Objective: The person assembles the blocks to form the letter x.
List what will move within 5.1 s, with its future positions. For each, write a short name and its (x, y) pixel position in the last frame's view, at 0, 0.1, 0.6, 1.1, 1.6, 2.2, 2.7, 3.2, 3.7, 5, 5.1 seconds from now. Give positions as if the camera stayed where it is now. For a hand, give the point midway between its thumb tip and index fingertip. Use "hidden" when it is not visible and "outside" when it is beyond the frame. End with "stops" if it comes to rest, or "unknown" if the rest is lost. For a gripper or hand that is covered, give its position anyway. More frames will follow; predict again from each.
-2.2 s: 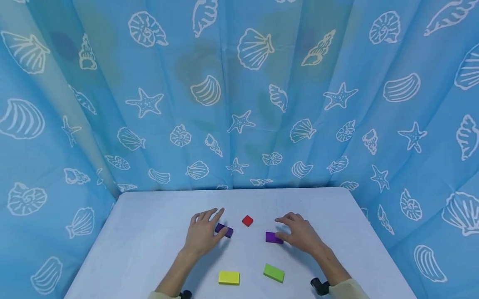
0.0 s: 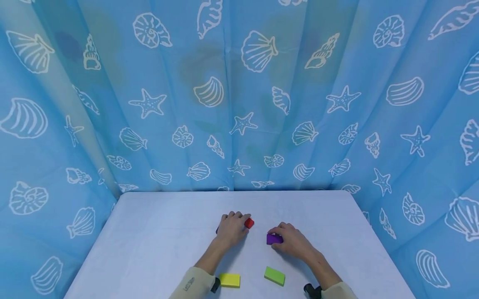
small red square block: (249, 223) (249, 223) (250, 223) (250, 223) (249, 225) (250, 232) (250, 239) (252, 242) stops
bright purple rectangular block: (275, 239) (275, 239) (275, 240) (275, 239) (274, 240) (271, 240) (267, 243) (264, 246) stops
left hand: (253, 220) (253, 220) (252, 220) (253, 221) (252, 222) (253, 228) (254, 235) (255, 237) stops
right hand: (272, 237) (272, 237) (272, 237) (272, 237) (271, 236) (268, 237) (264, 240) (262, 244) stops

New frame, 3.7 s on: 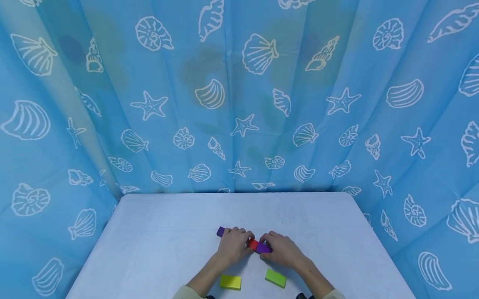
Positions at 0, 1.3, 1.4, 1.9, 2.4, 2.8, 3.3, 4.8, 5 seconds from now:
left hand: (257, 240) (257, 241) (257, 241) (257, 241) (257, 241) (257, 241) (256, 239) (233, 230) (233, 230)

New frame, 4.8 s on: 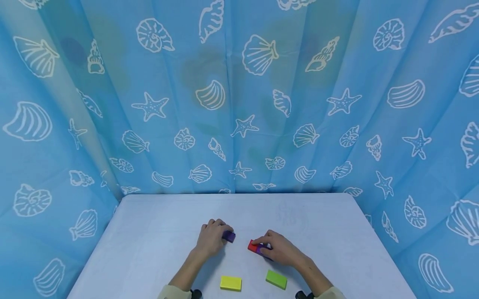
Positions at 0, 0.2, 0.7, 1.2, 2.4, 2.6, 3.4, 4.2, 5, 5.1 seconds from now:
dark purple rectangular block: (228, 236) (228, 236) (228, 235) (229, 237) (234, 237) (234, 237) (238, 239) (242, 241) stops
left hand: (233, 231) (233, 231) (233, 231) (234, 232) (238, 232) (239, 233) (242, 233) (247, 235) stops

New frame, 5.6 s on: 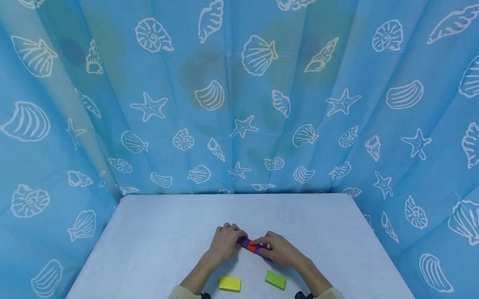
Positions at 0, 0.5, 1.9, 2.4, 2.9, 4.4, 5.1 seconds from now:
right hand: (257, 243) (257, 243) (257, 244) (257, 244) (258, 244) (267, 257) (272, 278)

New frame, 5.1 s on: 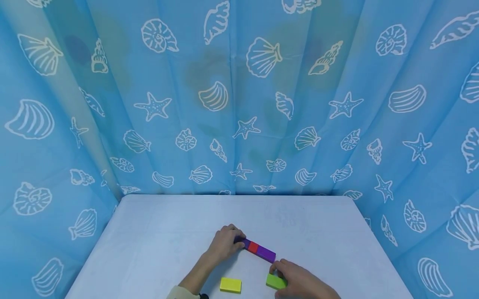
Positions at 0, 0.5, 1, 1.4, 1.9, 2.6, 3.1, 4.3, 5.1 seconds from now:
green rectangular block: (276, 282) (276, 282) (276, 279) (275, 262) (270, 249) (266, 240) (262, 237) stops
right hand: (273, 280) (275, 280) (273, 275) (272, 260) (268, 246) (264, 237) (262, 234) stops

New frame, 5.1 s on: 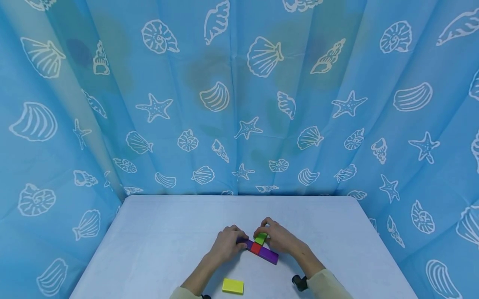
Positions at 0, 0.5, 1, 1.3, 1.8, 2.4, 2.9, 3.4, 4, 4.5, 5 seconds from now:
left hand: (251, 239) (251, 239) (251, 239) (251, 239) (251, 239) (251, 238) (252, 238) (252, 238) (252, 238) (249, 236) (240, 252)
right hand: (263, 236) (262, 236) (261, 236) (261, 236) (262, 234) (264, 246) stops

